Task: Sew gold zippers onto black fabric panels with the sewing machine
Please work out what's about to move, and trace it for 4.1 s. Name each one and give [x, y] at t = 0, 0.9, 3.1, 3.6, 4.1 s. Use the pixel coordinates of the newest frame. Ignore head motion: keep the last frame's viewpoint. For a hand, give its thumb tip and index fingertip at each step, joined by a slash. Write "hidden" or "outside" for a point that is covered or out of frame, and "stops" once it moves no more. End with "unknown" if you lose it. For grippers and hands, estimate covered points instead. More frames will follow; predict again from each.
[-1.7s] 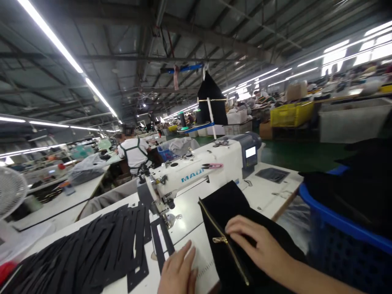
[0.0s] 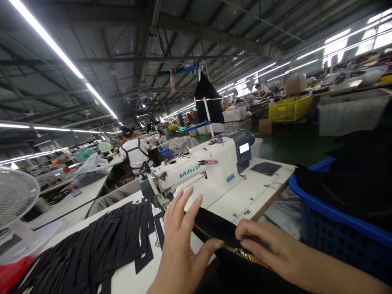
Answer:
black fabric panel with gold zipper: [236, 253] outside [229, 252] [237, 273] outside
left hand: [214, 233]/[206, 214] [217, 277]/[218, 278] unknown
right hand: [240, 240]/[241, 250] outside [253, 284]/[248, 282] outside unknown

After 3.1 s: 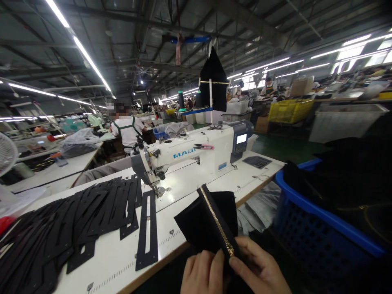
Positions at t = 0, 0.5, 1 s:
black fabric panel with gold zipper: [211, 229] [218, 246] hidden
right hand: [230, 256]/[225, 254] [221, 280]/[219, 272] unknown

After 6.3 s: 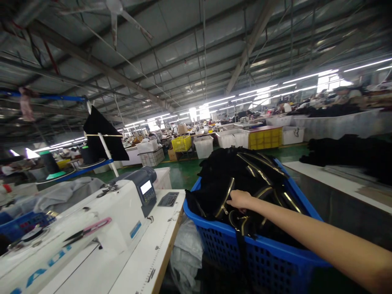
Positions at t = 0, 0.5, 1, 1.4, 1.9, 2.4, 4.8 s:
black fabric panel with gold zipper: hidden [213, 192] outside outside outside outside outside

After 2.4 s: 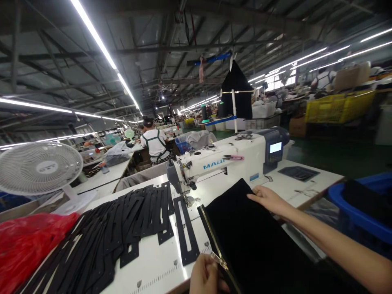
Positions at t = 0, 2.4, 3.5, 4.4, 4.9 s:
black slotted strip: [185, 229] [185, 229] [185, 229] [184, 236] [183, 241]
black fabric panel with gold zipper: [257, 241] [230, 217] [239, 223] [230, 211] [229, 213]
right hand: [247, 195]/[254, 197] [194, 199]/[193, 201] [206, 212]/[201, 202] [199, 215]/[192, 206] [202, 222]/[193, 211]

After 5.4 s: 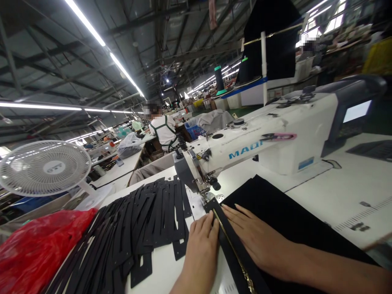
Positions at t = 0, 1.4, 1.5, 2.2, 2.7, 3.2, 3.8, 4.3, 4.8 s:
black slotted strip: [232, 249] [217, 225] [220, 228] [221, 224] [222, 226] [227, 233] [222, 228] [220, 227] [217, 214]
black fabric panel with gold zipper: [282, 229] [276, 212] [274, 211] [256, 202] [257, 203] [257, 207] [261, 211] [266, 220] [254, 201]
right hand: [231, 241]/[214, 220] [226, 223]/[215, 208] [226, 228]/[214, 210] [222, 223]/[206, 208] [221, 224]/[206, 207] [223, 222]/[206, 208] [236, 244]/[220, 234] unknown

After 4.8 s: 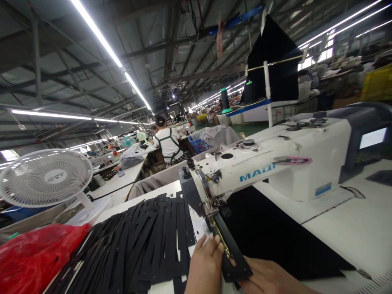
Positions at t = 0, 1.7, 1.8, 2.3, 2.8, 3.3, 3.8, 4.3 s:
black slotted strip: [225, 243] [220, 237] [219, 239] [221, 234] [216, 226] stops
black fabric panel with gold zipper: [269, 233] [259, 221] [261, 222] [257, 218] [251, 210] [249, 204] stops
left hand: [213, 252]/[226, 244] [221, 267]/[223, 266] [216, 271]/[220, 255] [216, 254]/[228, 246] [213, 245]/[219, 242] [213, 231]/[218, 233] [211, 228]/[216, 232] [208, 227]/[215, 230]

